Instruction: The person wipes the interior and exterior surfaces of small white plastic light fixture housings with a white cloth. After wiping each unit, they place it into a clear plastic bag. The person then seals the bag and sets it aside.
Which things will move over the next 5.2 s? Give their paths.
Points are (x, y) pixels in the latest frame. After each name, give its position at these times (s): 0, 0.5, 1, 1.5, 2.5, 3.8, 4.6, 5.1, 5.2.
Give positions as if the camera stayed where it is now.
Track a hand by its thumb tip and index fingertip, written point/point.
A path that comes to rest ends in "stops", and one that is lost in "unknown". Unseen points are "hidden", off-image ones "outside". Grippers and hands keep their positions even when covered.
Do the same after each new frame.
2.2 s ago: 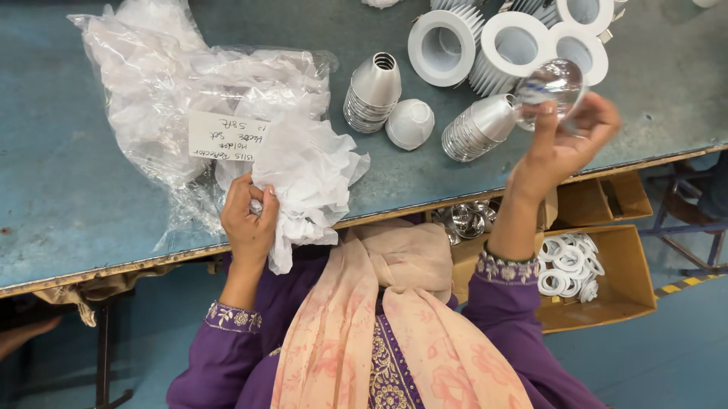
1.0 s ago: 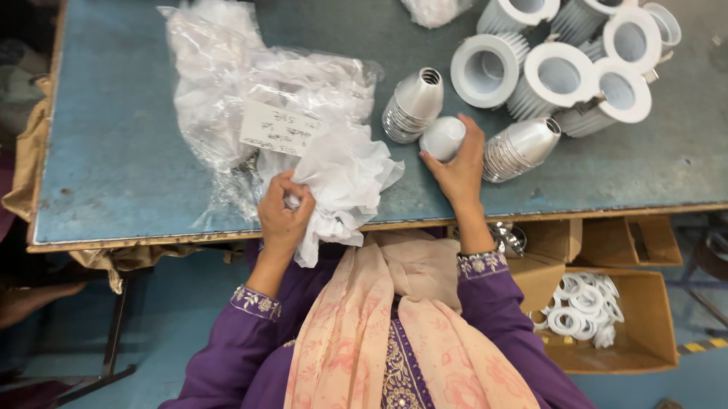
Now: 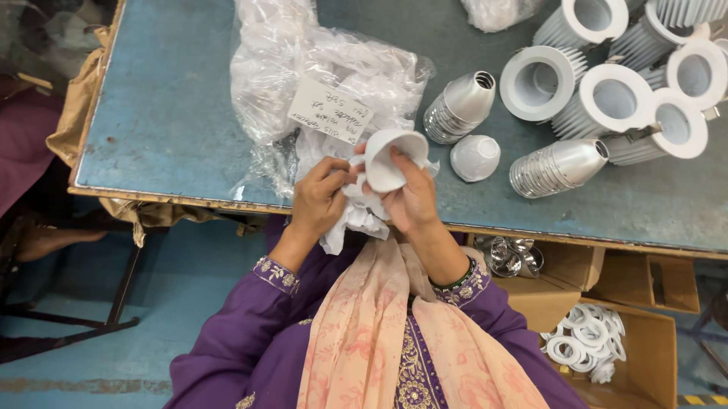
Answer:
crumpled white tissue bundle: (355, 210) (352, 216) (352, 224) (351, 226) (351, 223) (356, 220) (363, 212) (362, 206) (362, 206)
silver reflector cone: (394, 159) (381, 169) (359, 176) (360, 177) (360, 174) (359, 178) (364, 180) (369, 174) (367, 173)
left hand: (340, 188)/(350, 180) (371, 193)/(346, 150) (373, 205)/(356, 147) (366, 200)/(357, 148) (364, 199)/(355, 149) (369, 204)/(349, 149) (358, 204)/(357, 154) (354, 193)/(356, 149) (352, 192)/(356, 149)
right hand: (399, 153)/(380, 143) (385, 162)/(394, 145) (364, 175)/(368, 149) (371, 156)/(370, 151) (375, 167)/(375, 153) (365, 175)/(375, 171) (412, 145)/(419, 141) (372, 165)/(372, 150) (373, 166)/(371, 152)

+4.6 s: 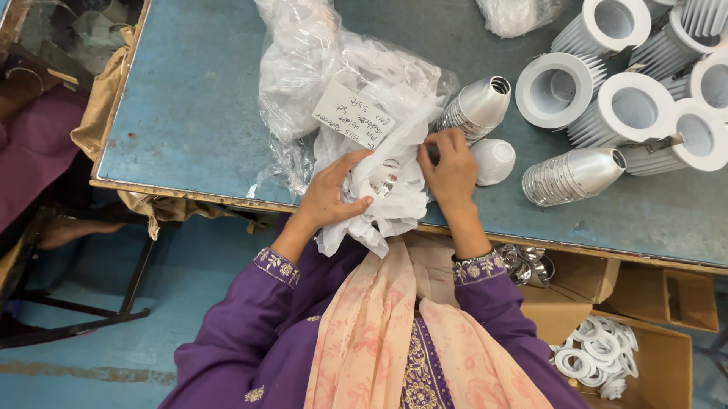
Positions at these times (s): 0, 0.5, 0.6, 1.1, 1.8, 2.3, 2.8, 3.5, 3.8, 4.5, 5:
crumpled white tissue bundle: (373, 210) (372, 204) (372, 204) (375, 199) (375, 197) (385, 189) (386, 186) (388, 187) (388, 189) (364, 204) (367, 215)
silver reflector cone: (375, 178) (380, 172) (378, 171) (382, 169) (406, 163) (656, 144) (603, 164) stops
silver reflector cone: (493, 161) (493, 161) (493, 161) (493, 161) (493, 161) (493, 161) (493, 161) (488, 159) (507, 159) (388, 157) (366, 175)
left hand: (369, 201)/(369, 152) (365, 191)/(368, 147) (363, 190)/(368, 147) (365, 175)/(372, 143) (371, 181)/(359, 175) (366, 179)/(355, 175) (368, 179)/(354, 175) (367, 179)/(355, 175) (365, 178)/(354, 174) (345, 179)/(360, 173) (379, 192)/(361, 137)
right hand: (424, 144)/(431, 140) (383, 163)/(384, 149) (385, 164)/(383, 151) (391, 164)/(388, 146) (414, 164)/(416, 134) (680, 161)/(699, 127) (566, 166)/(610, 149) (460, 167)/(512, 133) (476, 164)/(533, 141) (423, 150)/(394, 129) (371, 159)/(369, 155)

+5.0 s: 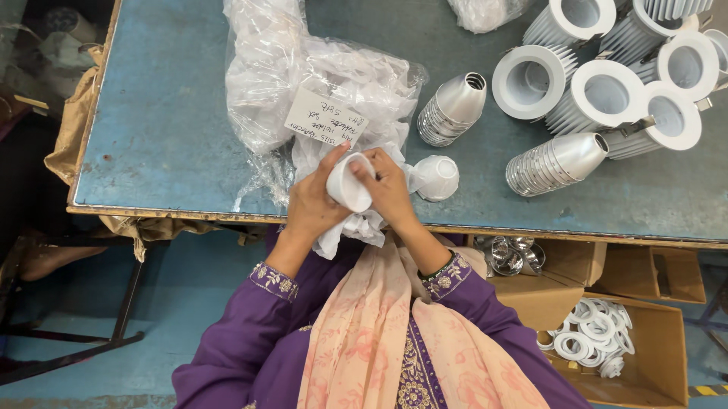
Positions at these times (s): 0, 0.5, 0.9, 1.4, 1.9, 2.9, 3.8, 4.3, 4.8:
left hand: (365, 198)/(343, 145) (375, 224)/(342, 154) (372, 212)/(342, 155) (370, 216)/(344, 158) (369, 212)/(333, 154) (366, 214)/(338, 160) (363, 206)/(331, 152) (357, 201)/(333, 155) (352, 193)/(325, 149)
right hand: (356, 166)/(354, 162) (354, 173)/(352, 160) (351, 169)/(351, 147) (348, 180)/(354, 163) (386, 178)/(382, 174) (343, 189)/(353, 153) (367, 187)/(375, 183) (375, 159)/(378, 155) (389, 168)/(385, 158)

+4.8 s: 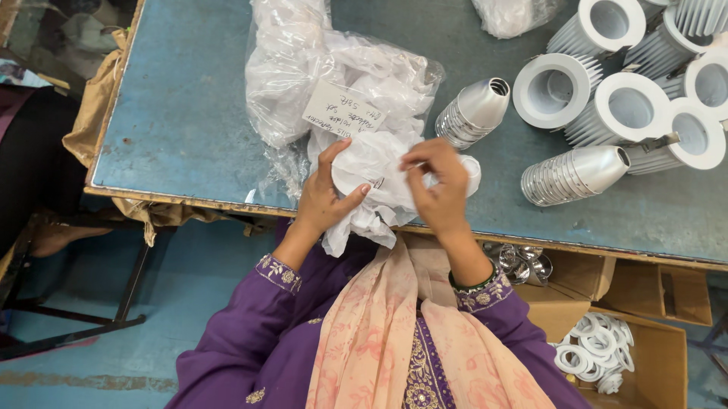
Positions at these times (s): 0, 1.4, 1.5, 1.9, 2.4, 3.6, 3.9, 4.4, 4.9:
crumpled white tissue bundle: (370, 214) (363, 225) (363, 225) (370, 212) (380, 191) (379, 186) (381, 188) (380, 191) (360, 223)
silver reflector cone: (362, 173) (378, 182) (379, 181) (408, 167) (524, 133) (506, 144) stops
silver reflector cone: (466, 175) (466, 175) (466, 175) (466, 175) (466, 175) (470, 177) (474, 174) (466, 169) (376, 178)
left hand: (368, 188)/(344, 142) (372, 206)/(363, 146) (371, 204)/(362, 153) (359, 188)/(358, 171) (368, 183)/(350, 176) (361, 174)/(347, 152) (361, 173)/(348, 150) (362, 178)/(365, 155) (386, 216)/(363, 146)
right hand: (408, 165)/(405, 155) (387, 178)/(377, 161) (386, 172)/(378, 162) (437, 147)/(409, 145) (503, 143)/(527, 129) (440, 187)/(476, 159) (447, 185)/(482, 161) (491, 171)/(466, 145) (390, 161)/(394, 145)

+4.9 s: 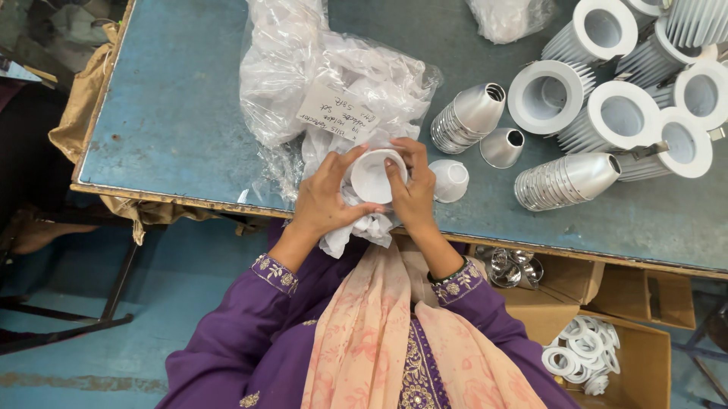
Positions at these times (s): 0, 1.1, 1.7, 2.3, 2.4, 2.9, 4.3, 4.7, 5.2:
crumpled white tissue bundle: (358, 222) (363, 221) (368, 213) (360, 213) (357, 215) (368, 208) (360, 215) stops
silver reflector cone: (379, 176) (376, 181) (360, 176) (353, 172) (354, 173) (357, 176) (363, 174) (361, 171) (358, 170)
left hand: (385, 215)/(364, 145) (361, 184)/(366, 153) (342, 169)/(354, 147) (339, 163)/(348, 142) (339, 166)/(349, 146) (342, 167)/(349, 146) (354, 167)/(352, 149) (342, 158)/(351, 147) (347, 160)/(347, 146)
right hand: (390, 161)/(395, 144) (403, 155)/(399, 151) (439, 167)/(443, 152) (403, 183)/(406, 194) (409, 179)/(408, 185) (434, 174)/(434, 179) (377, 186)/(375, 159) (386, 186)/(384, 164) (388, 180)/(388, 166)

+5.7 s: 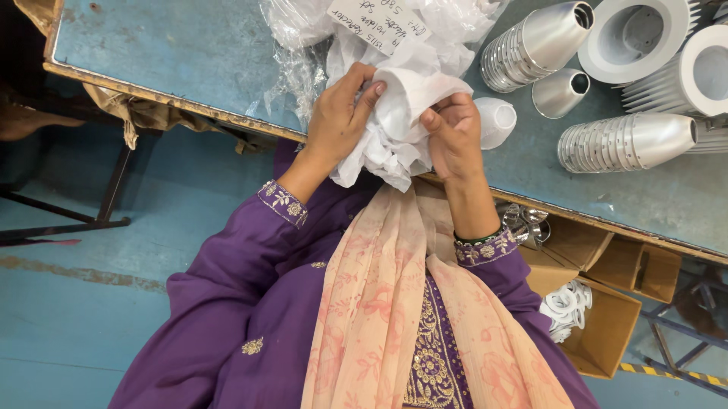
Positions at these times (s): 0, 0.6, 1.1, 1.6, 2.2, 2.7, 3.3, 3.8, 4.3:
crumpled white tissue bundle: (384, 150) (383, 139) (380, 143) (385, 125) (395, 96) (397, 98) (390, 86) (389, 96) (394, 97)
silver reflector cone: (407, 105) (446, 98) (403, 111) (425, 153) (593, 75) (580, 81) stops
white tissue-wrapped reflector cone: (494, 122) (494, 122) (494, 122) (494, 122) (494, 122) (494, 122) (494, 122) (494, 116) (504, 103)
left hand: (382, 83)/(375, 76) (388, 105)/(378, 92) (374, 91)/(367, 98) (367, 85)/(361, 91) (353, 73)/(342, 79) (355, 76)/(343, 82) (378, 93)/(374, 46) (367, 92)/(362, 72) (373, 99)/(386, 65)
right hand: (429, 116)/(433, 89) (417, 110)/(449, 87) (412, 122)/(419, 112) (440, 147)/(447, 148) (603, 84)/(614, 84) (471, 109)/(495, 80) (373, 106)/(373, 74) (460, 118)/(482, 98) (482, 110)/(508, 77)

